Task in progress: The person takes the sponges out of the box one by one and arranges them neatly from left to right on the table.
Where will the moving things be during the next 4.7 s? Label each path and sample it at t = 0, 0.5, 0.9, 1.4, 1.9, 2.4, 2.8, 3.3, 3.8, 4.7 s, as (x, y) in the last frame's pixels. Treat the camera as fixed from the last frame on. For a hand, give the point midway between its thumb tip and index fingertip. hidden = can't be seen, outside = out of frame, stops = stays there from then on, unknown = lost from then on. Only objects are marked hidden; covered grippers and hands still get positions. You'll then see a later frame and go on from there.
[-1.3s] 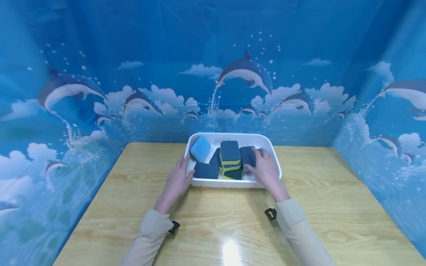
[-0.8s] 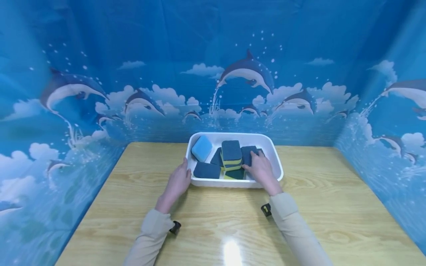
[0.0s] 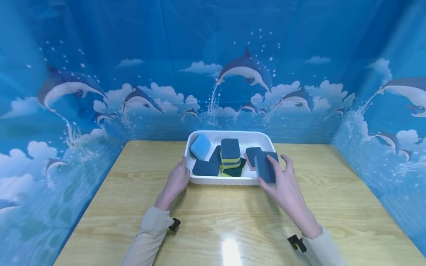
blue sponge with dark scouring pad: (266, 166) (262, 209) (261, 204) stops
yellow sponge with dark blue pad: (230, 149) (230, 149) (230, 149) (230, 149) (230, 149) (228, 149) (229, 150) (229, 167) (234, 207) (237, 204)
right hand: (263, 167) (255, 210) (253, 206) (253, 198) (226, 148) (223, 149) (224, 149) (224, 168) (228, 208) (227, 205)

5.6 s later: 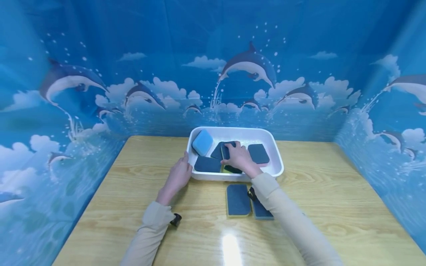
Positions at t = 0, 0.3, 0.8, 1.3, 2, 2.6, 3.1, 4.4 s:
yellow sponge with dark blue pad: (230, 151) (230, 151) (221, 164) (212, 198) (206, 205) (211, 208) (221, 201) (221, 201)
left hand: (187, 158) (187, 158) (187, 158) (187, 158) (187, 157) (188, 158) (189, 158) (196, 155)
right hand: (222, 153) (223, 152) (211, 166) (203, 205) (195, 211) (197, 216) (209, 205) (281, 157)

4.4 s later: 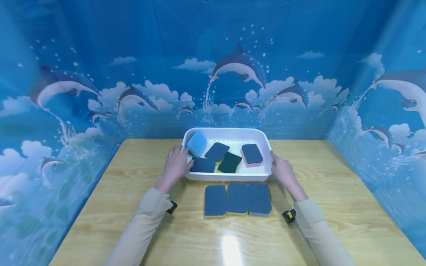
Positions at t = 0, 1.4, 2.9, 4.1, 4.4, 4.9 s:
yellow sponge with dark blue pad: (202, 165) (205, 150) (194, 199) stops
left hand: (190, 156) (205, 150) (189, 192) (192, 143) (200, 137) (203, 151)

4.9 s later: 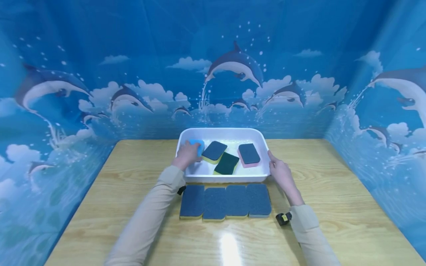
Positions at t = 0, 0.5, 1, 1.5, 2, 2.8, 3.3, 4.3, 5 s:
light blue sponge with dark pad: (196, 149) (195, 145) (193, 143) (186, 157) (171, 192) (182, 223) (187, 249) (185, 243) (182, 251)
left hand: (200, 152) (198, 148) (192, 143) (183, 158) (164, 194) (172, 218) (178, 248) (177, 239) (197, 174)

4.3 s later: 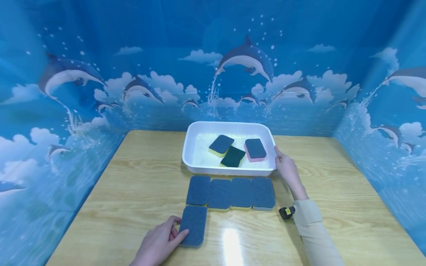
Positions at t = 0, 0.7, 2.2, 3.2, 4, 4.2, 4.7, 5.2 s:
yellow sponge with green pad: (232, 157) (232, 157) (236, 154) (234, 191) (226, 229) (227, 229) (223, 229) (220, 227)
left hand: (184, 226) (205, 165) (234, 154) (242, 187) (243, 234) (242, 244) (234, 246) (231, 243)

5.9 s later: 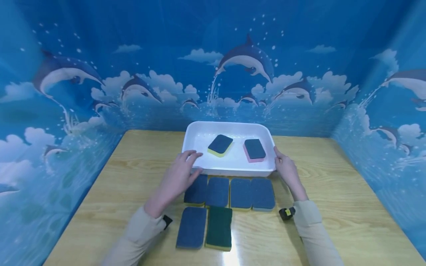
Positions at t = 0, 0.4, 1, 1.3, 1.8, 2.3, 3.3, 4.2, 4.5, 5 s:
pink sponge with dark pad: (254, 150) (254, 150) (254, 150) (253, 150) (254, 149) (261, 146) (247, 232) (245, 229) stops
left hand: (202, 163) (191, 153) stops
right hand: (276, 152) (276, 152) (265, 145) (251, 149) (251, 150) (259, 148) (244, 236) (242, 169) (217, 148) (209, 149)

